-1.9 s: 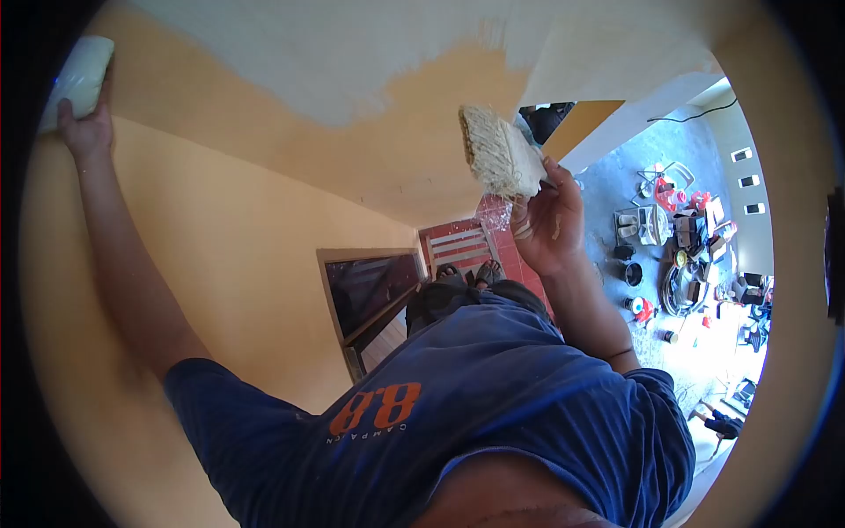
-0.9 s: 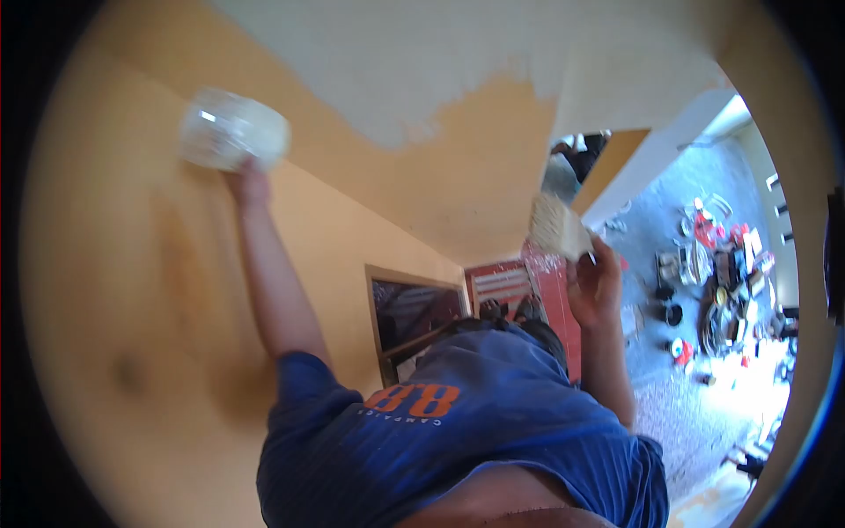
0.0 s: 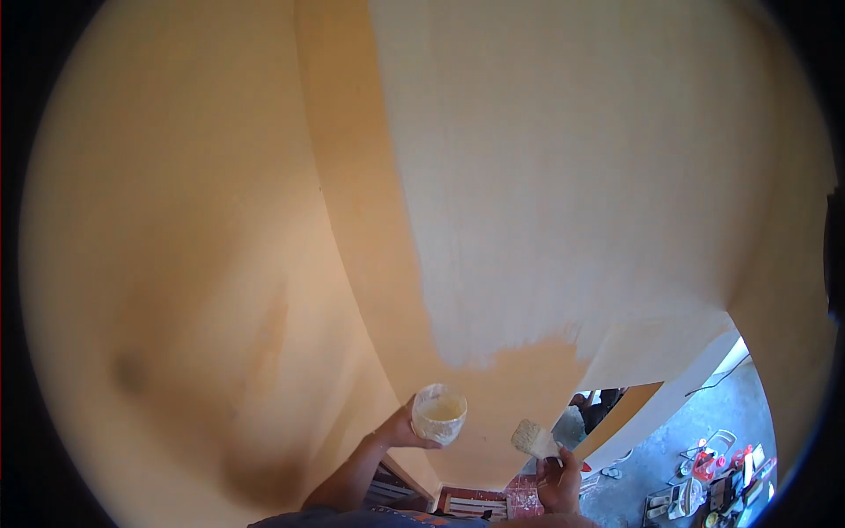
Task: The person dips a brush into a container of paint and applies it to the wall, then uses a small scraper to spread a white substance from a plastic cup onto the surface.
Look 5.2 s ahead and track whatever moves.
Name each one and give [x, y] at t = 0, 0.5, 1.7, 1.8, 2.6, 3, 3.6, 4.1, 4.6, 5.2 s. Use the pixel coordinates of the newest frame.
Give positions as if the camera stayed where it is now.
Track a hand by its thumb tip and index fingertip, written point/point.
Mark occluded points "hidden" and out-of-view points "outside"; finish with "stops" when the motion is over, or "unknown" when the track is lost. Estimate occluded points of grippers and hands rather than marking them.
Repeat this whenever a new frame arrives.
clear plastic paint cup: [438, 413] [421, 418] [449, 452] [449, 450] [433, 452] [433, 449] [434, 457] [434, 456] [433, 465] [431, 464]
wide paintbrush with red-tipped handle: [543, 445] [546, 465] [539, 470] [539, 470] [539, 467] [529, 465] [507, 469] [447, 474] [439, 478] [432, 479]
left hand: [438, 446]/[438, 396] [425, 450]/[417, 395] [435, 478]/[444, 420] [438, 475]/[443, 416] [426, 473]/[430, 416] [430, 473]/[429, 419] [431, 474]/[432, 424] [430, 474]/[430, 426] [429, 484]/[438, 441] [427, 484]/[435, 437]
right hand: [564, 450]/[557, 447] [568, 471]/[561, 466] [561, 476]/[553, 471] [561, 475]/[555, 471] [555, 478]/[555, 468] [548, 485]/[554, 466] [525, 494]/[533, 474] [451, 491]/[457, 482] [440, 487]/[439, 476] [431, 481]/[432, 472]

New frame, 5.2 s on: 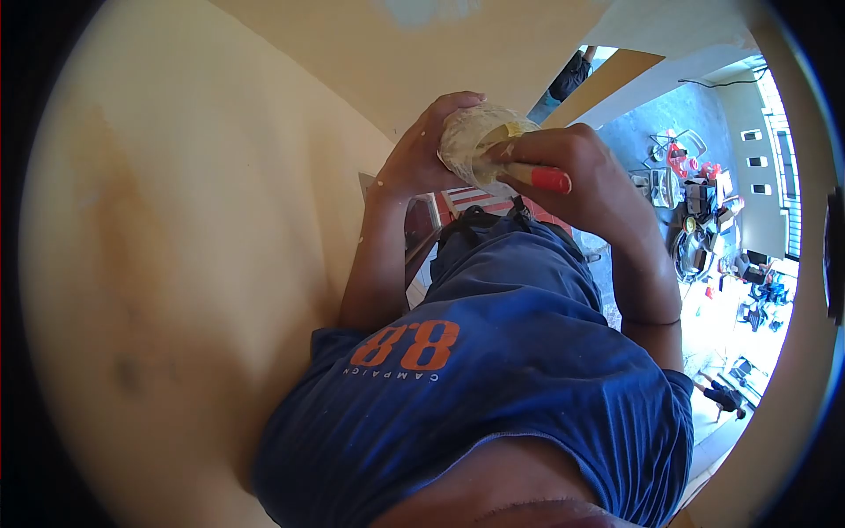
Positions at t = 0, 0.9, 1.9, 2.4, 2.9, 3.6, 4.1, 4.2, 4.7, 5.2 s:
clear plastic paint cup: [482, 147] [483, 130] [465, 148] [461, 157] [452, 181] [443, 180] [448, 184] [441, 176] [448, 191] [455, 217]
wide paintbrush with red-tipped handle: [518, 170] [579, 135] [573, 134] [561, 148] [555, 170] [533, 164] [529, 154] [517, 163] [530, 185] [531, 185]
left hand: [486, 183]/[473, 99] [486, 174]/[455, 88] [478, 201]/[446, 103] [472, 207]/[438, 111] [465, 226]/[433, 141] [458, 223]/[419, 146] [459, 206]/[441, 142] [440, 169]/[444, 139] [469, 236]/[437, 147] [485, 270]/[446, 172]
right hand: [517, 175]/[511, 159] [603, 166]/[603, 128] [621, 174]/[616, 141] [617, 188]/[615, 156] [604, 206]/[600, 176] [572, 184]/[570, 165] [575, 170]/[568, 152] [569, 176]/[563, 158] [575, 191]/[567, 173] [571, 194]/[565, 177]

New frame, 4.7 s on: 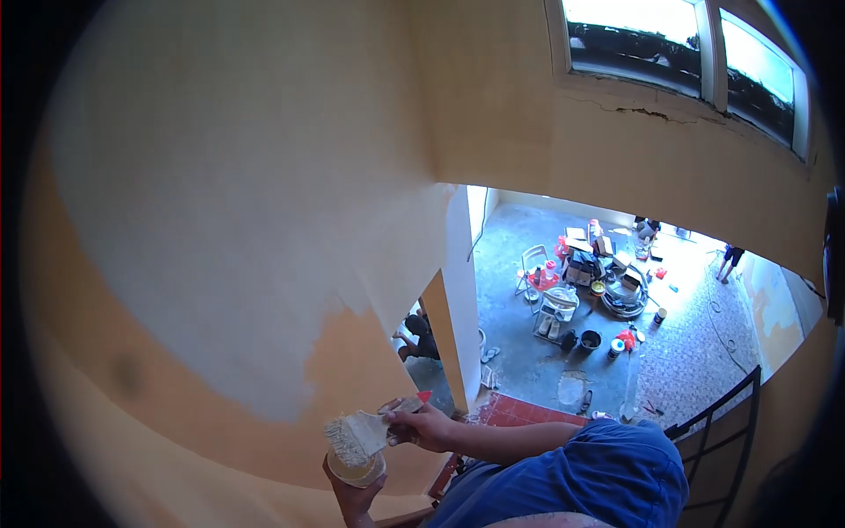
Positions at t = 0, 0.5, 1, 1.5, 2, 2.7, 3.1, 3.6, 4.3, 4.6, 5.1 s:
wide paintbrush with red-tipped handle: [372, 430] [376, 430] [377, 431] [386, 424] [380, 417] stops
right hand: [392, 412]/[385, 409] [394, 415]/[388, 411] [396, 415]/[391, 411] [406, 414]/[403, 407] [399, 409]/[390, 407] [396, 405]/[390, 405] [399, 404]/[392, 404] [400, 402]/[392, 401] stops

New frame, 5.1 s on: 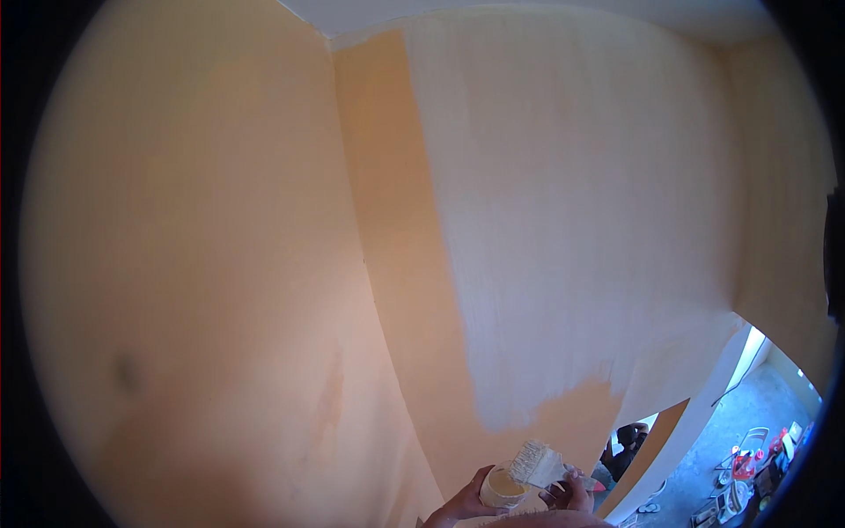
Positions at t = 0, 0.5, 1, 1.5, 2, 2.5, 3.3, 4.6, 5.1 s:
clear plastic paint cup: [504, 487] [503, 486] [502, 485] [508, 483] [511, 488] [513, 478] [484, 359] [477, 355] [477, 354]
wide paintbrush with red-tipped handle: [549, 469] [549, 470] [553, 471] [554, 473] [553, 473] [563, 454] [564, 105] [443, 69] [458, 102]
left hand: [507, 509]/[501, 468] [507, 510]/[500, 467] [503, 510]/[497, 465] [508, 508]/[502, 464] [510, 511]/[504, 467] [513, 506]/[510, 460] [502, 381]/[476, 350] [496, 375]/[466, 354] [495, 374]/[464, 351]
right hand: [576, 474]/[571, 469] [573, 473]/[571, 468] [571, 476]/[567, 467] [573, 477]/[568, 467] [574, 481]/[569, 472] [584, 457]/[577, 450] [580, 108]/[575, 97] [448, 74]/[440, 64] [458, 98]/[452, 90]

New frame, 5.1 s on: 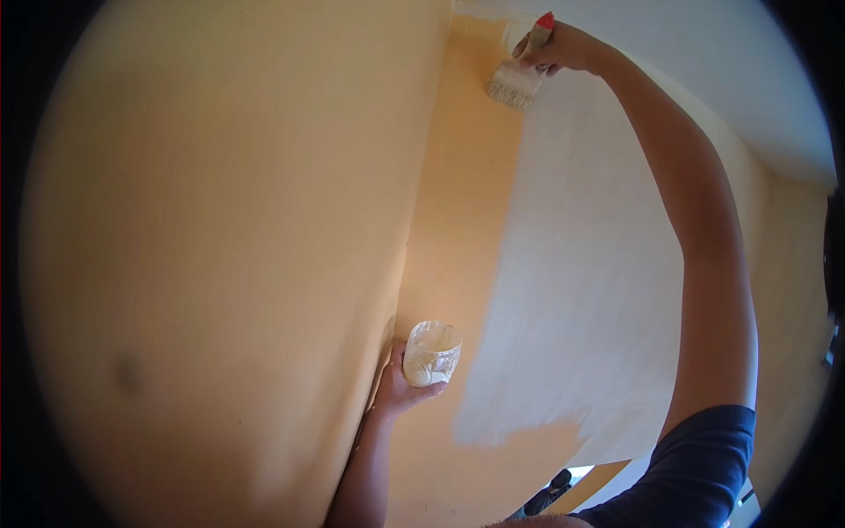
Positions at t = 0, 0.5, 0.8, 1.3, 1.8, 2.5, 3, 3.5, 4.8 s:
wide paintbrush with red-tipped handle: [523, 69] [511, 3] [522, 63] [498, 32] [487, 141] [500, 61] [521, 73] [504, 213] [491, 122]
right hand: [526, 64]/[521, 55] [518, 1]/outside [530, 69]/[522, 59] [502, 36]/[496, 26] [500, 158]/[488, 146] [506, 71]/[502, 59] [524, 76]/[523, 66] [515, 216]/[502, 205] [501, 137]/[482, 128]

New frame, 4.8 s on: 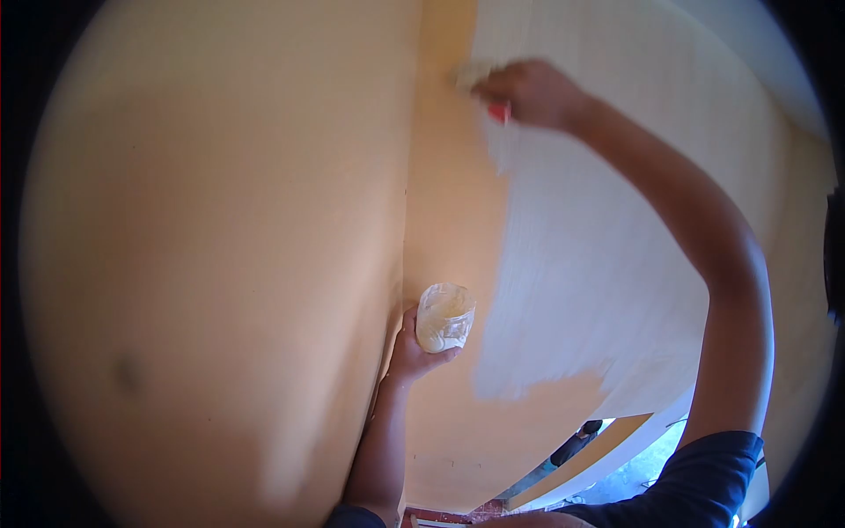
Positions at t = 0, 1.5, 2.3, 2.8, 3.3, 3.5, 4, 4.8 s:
wide paintbrush with red-tipped handle: [483, 84] [502, 98] outside outside [498, 44] [501, 90] [502, 126] [499, 170]
right hand: [495, 100]/[474, 91] [514, 110]/[507, 101] outside outside unknown

